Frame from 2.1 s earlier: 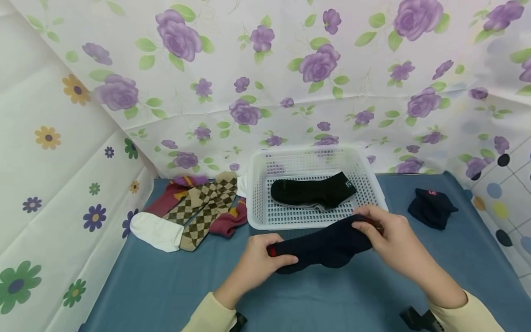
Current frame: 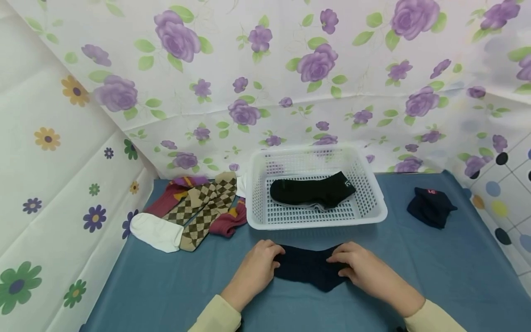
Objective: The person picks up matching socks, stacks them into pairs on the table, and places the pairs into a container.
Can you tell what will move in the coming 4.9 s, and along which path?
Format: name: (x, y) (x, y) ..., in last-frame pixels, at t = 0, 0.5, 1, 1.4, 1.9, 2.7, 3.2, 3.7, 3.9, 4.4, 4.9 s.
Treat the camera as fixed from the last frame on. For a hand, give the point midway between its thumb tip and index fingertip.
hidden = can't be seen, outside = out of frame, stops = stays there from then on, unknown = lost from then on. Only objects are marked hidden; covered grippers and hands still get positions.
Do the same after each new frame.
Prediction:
navy ankle sock with red logo: (431, 207) (431, 207) (431, 207) (431, 207) (418, 203) (416, 219) (405, 226) (383, 242) (358, 248) (305, 247) (301, 236)
left hand: (279, 256) (275, 258) (274, 255) (264, 249) (264, 252) (263, 254) (262, 256) (262, 251) (267, 247) (302, 234) (283, 226)
right hand: (329, 265) (333, 266) (339, 259) (397, 220) (415, 186) (410, 208) (402, 210) (375, 220) (351, 219) (303, 227) (315, 228)

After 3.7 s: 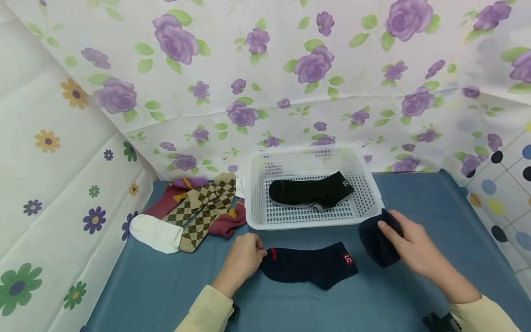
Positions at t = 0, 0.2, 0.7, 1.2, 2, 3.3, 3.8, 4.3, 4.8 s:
navy ankle sock with red logo: (379, 239) (355, 245) (303, 243) (300, 234) (306, 240) (313, 261) stops
left hand: (262, 251) (266, 247) (301, 233) (281, 225) (266, 217) (270, 253) (273, 260) (274, 250) (266, 248)
right hand: (372, 218) (349, 218) (301, 227) (313, 227) (334, 247) (356, 263) (344, 256) (336, 256) (343, 247)

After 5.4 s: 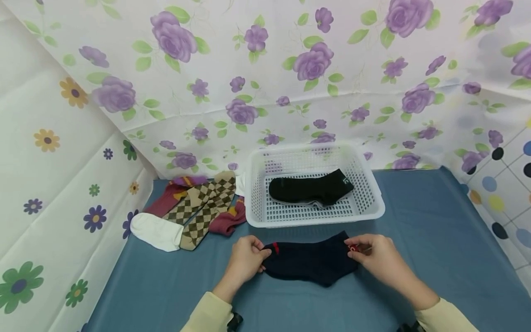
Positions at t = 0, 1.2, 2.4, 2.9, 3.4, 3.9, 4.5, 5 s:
navy ankle sock with red logo: (310, 260) (308, 263) (306, 262) (309, 262) (309, 262) (309, 265) (311, 256) (313, 224)
left hand: (265, 249) (283, 252) (274, 257) (268, 244) (267, 247) (267, 254) (265, 246) (264, 215)
right hand: (341, 247) (324, 261) (323, 267) (337, 243) (337, 249) (337, 255) (344, 249) (352, 216)

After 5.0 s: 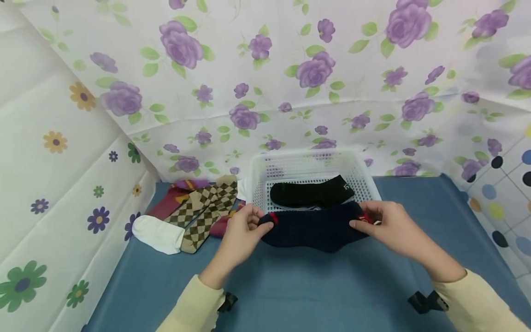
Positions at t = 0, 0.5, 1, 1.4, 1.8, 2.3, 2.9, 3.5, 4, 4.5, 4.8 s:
navy ankle sock with red logo: (314, 229) (310, 192) (309, 182) (310, 180) (311, 182) (310, 187) (309, 192) stops
left hand: (265, 219) (263, 186) (266, 173) (272, 171) (275, 173) (276, 177) (274, 174) (279, 175) (280, 179) (278, 177) (278, 173)
right hand: (352, 222) (344, 188) (336, 170) (340, 175) (342, 173) (338, 179) (336, 184) (339, 184) (339, 186) (338, 182) (335, 179)

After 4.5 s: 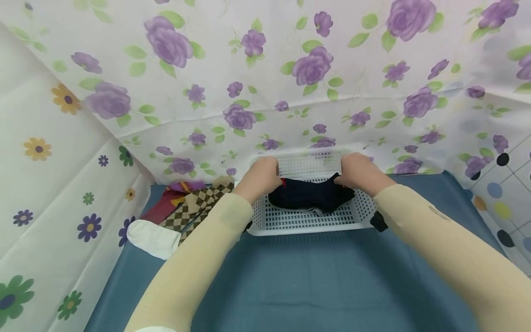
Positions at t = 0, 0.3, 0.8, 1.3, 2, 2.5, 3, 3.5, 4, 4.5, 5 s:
maroon sock with purple and yellow stripes: (238, 228) (238, 228) (238, 228) (238, 228) (235, 222) (246, 237) (274, 259) (240, 240) (217, 189) (289, 219) (302, 234)
white ankle sock: (238, 189) (238, 189) (238, 189) (238, 189) (238, 189) (239, 198) (241, 245) (235, 258) (221, 224) stops
left hand: (275, 179) (275, 176) (275, 216) (269, 257) (231, 227) (242, 251) (279, 264) (224, 231) (209, 187) (268, 209) (260, 229)
right hand: (337, 182) (335, 181) (344, 211) (347, 248) (334, 256) (326, 264) (312, 262) (308, 266) (311, 260) (312, 237) (345, 226)

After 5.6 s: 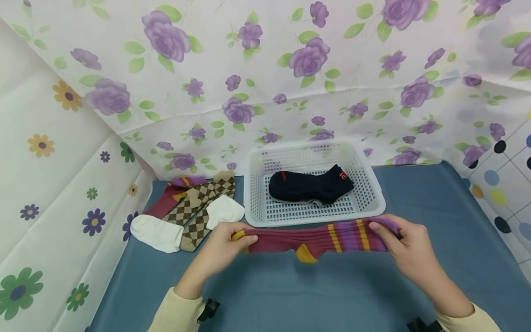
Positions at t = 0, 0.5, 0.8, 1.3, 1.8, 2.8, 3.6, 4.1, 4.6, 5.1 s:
maroon sock with purple and yellow stripes: (314, 240) (314, 270) (314, 264) stops
left hand: (256, 236) (257, 252) (257, 252) (255, 245) (267, 246) (266, 251) (250, 240) (203, 211) (174, 186) (173, 187)
right hand: (363, 223) (359, 250) (361, 251) (362, 246) (347, 248) (350, 254) (356, 243) stops

